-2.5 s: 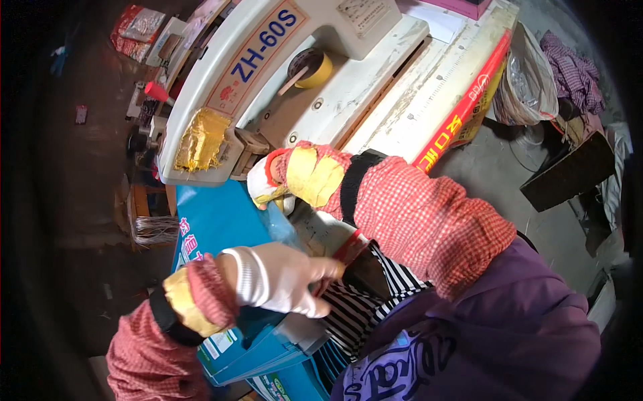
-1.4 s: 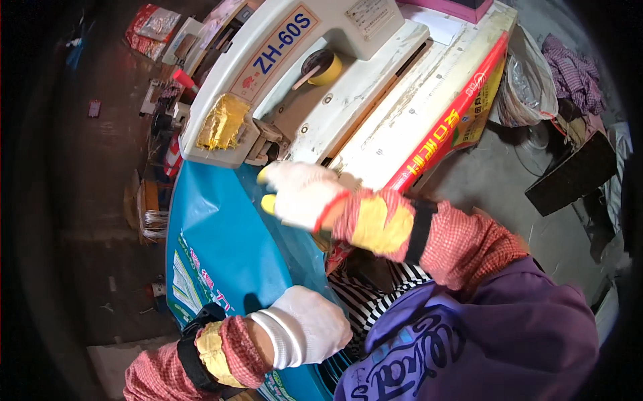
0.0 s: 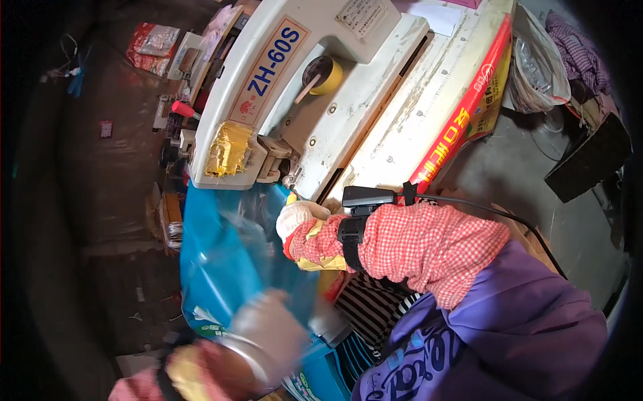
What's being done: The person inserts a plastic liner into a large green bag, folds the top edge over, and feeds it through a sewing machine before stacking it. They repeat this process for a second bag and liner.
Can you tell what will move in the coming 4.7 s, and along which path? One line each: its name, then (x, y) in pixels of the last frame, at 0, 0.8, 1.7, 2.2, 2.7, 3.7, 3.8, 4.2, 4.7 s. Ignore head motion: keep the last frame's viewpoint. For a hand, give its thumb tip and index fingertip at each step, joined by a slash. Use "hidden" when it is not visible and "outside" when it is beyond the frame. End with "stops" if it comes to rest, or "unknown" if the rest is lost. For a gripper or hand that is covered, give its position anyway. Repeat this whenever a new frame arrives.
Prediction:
teal printed bag with clear liner: (231, 261) (242, 271) (238, 267) (240, 278) (242, 274) (209, 235) (197, 236) (203, 275) (191, 310)
left hand: (289, 331)/(276, 326) (354, 341)/(333, 335) (370, 304)/(363, 306) (319, 322)/(322, 306) (312, 267)/(313, 251) (300, 222)/(294, 217) (275, 206)/(272, 207) (257, 333)/(250, 337) (235, 342)/(203, 338)
right hand: (305, 241)/(303, 227) (283, 243)/(279, 233) (300, 226)/(297, 217) (328, 250)/(324, 221) (317, 236)/(318, 243) (310, 225)/(317, 220) (300, 238)/(311, 234) (282, 227)/(273, 220) (250, 285)/(245, 275)

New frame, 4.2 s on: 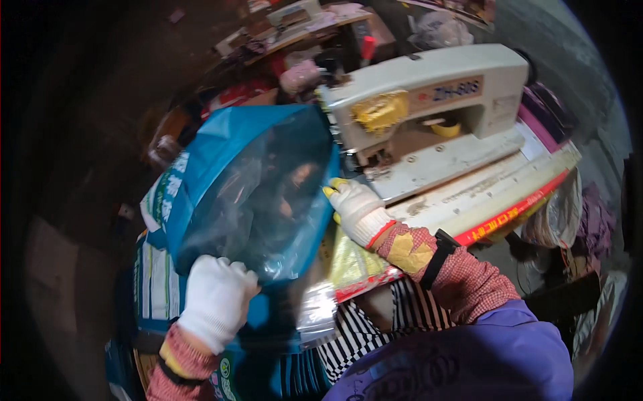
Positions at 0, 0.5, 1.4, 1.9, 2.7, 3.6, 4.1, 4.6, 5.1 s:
teal printed bag with clear liner: (231, 190) (105, 298) (168, 320) (205, 337) (185, 361) outside outside (222, 393) (239, 383)
left hand: (253, 291)/(241, 292) (194, 284)/(159, 257) (213, 330)/(236, 318) outside outside outside outside outside outside
right hand: (339, 205)/(333, 194) (343, 232)/(339, 219) (267, 356)/(263, 353) (325, 269)/(325, 265) (305, 315)/(303, 311) (277, 284)/(266, 276) (278, 336)/(281, 326) (289, 333)/(293, 323) (311, 327)/(315, 320)

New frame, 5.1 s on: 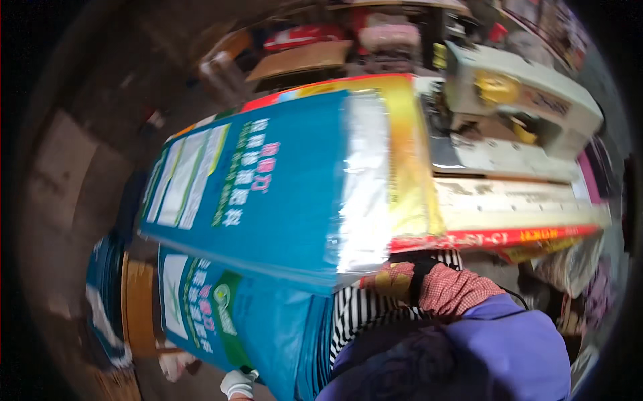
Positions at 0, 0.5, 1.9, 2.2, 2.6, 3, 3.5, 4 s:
teal printed bag with clear liner: (231, 316) (245, 308) (245, 308) (245, 308) (245, 308) hidden hidden hidden
teal printed bag with clear liner: (256, 180) (252, 179) (243, 192) (236, 199) (242, 210) (244, 227) (239, 229) (283, 194)
left hand: (252, 375)/(243, 378) (354, 209)/(342, 197) (236, 187)/(228, 190) (115, 226)/(117, 218) (317, 355)/(315, 355) (338, 139)/(347, 126) (291, 100)/(295, 99) (377, 11)/(371, 10)
right hand: (338, 276)/(343, 269) (377, 318)/(376, 311) (293, 279)/(289, 273) (341, 125)/(336, 121) (339, 129)/(330, 111) (283, 212)/(276, 206) (272, 222)/(278, 213) (359, 287)/(361, 275)

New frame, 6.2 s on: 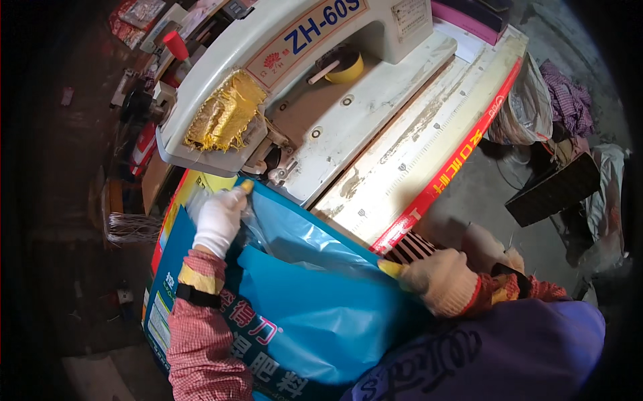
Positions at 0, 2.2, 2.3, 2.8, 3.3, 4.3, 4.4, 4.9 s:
teal printed bag with clear liner: (301, 306) (232, 286) (226, 280) (201, 258) (197, 246) (230, 292) (220, 289) (197, 234)
left hand: (243, 197)/(247, 187) (356, 376)/(339, 376) (359, 373)/(346, 374) (246, 356)/(229, 346) (226, 350)/(205, 334) (373, 377)/(361, 379) (371, 348)/(358, 346) (237, 289)/(223, 285)
right hand: (398, 272)/(407, 278) (280, 236)/(280, 209) (288, 237)/(288, 217) (289, 224)/(291, 222) (301, 202)/(291, 220) (250, 268)/(241, 264) (238, 268)/(232, 266) (270, 206)/(272, 222)

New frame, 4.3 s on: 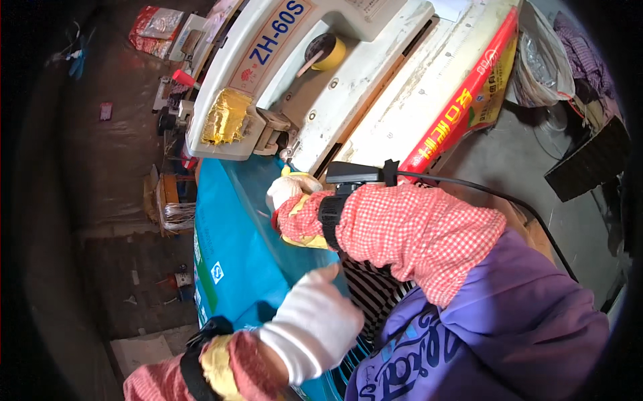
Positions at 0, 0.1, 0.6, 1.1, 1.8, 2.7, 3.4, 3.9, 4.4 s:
teal printed bag with clear liner: (246, 256) (239, 254) (221, 215) (216, 239) (239, 248) (188, 221) (184, 263) (211, 257) (230, 300)
left hand: (336, 328)/(326, 328) (338, 301)/(329, 298) (243, 249)/(233, 246) (342, 240)/(334, 236) (305, 236)/(302, 219) (255, 197)/(253, 198) (216, 320)/(187, 310) (240, 301)/(237, 297) (267, 362)/(272, 352)
right hand: (275, 241)/(268, 239) (265, 242)/(261, 241) (283, 188)/(284, 201) (316, 189)/(322, 189) (299, 206)/(313, 204) (280, 222)/(282, 212) (238, 281)/(246, 262) (293, 244)/(289, 227) (303, 373)/(297, 365)

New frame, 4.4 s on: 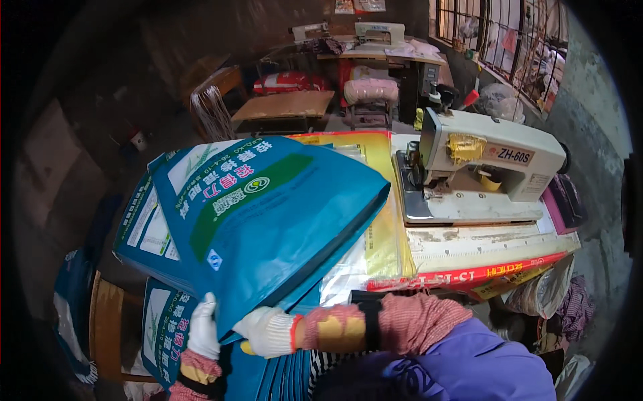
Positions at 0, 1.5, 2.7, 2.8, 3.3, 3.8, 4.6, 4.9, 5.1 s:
teal printed bag with clear liner: (261, 211) (155, 337) (232, 339) (243, 325) hidden hidden (202, 308) stops
teal printed bag with clear liner: (151, 231) (151, 231) (151, 231) (151, 231) (151, 231) (257, 211) (243, 217) (243, 207) (234, 206)
left hand: (208, 297)/(221, 292) (166, 397)/(171, 399) (248, 362)/(243, 352) (259, 337)/(254, 327) (329, 255)/(331, 234) (322, 220)/(317, 223) (314, 210)/(316, 219) (274, 199)/(277, 203) (242, 202)/(240, 204)
right hand: (253, 346)/(248, 332) (291, 264)/(291, 257) (344, 372)/(321, 368) (370, 384)/(341, 376) unknown

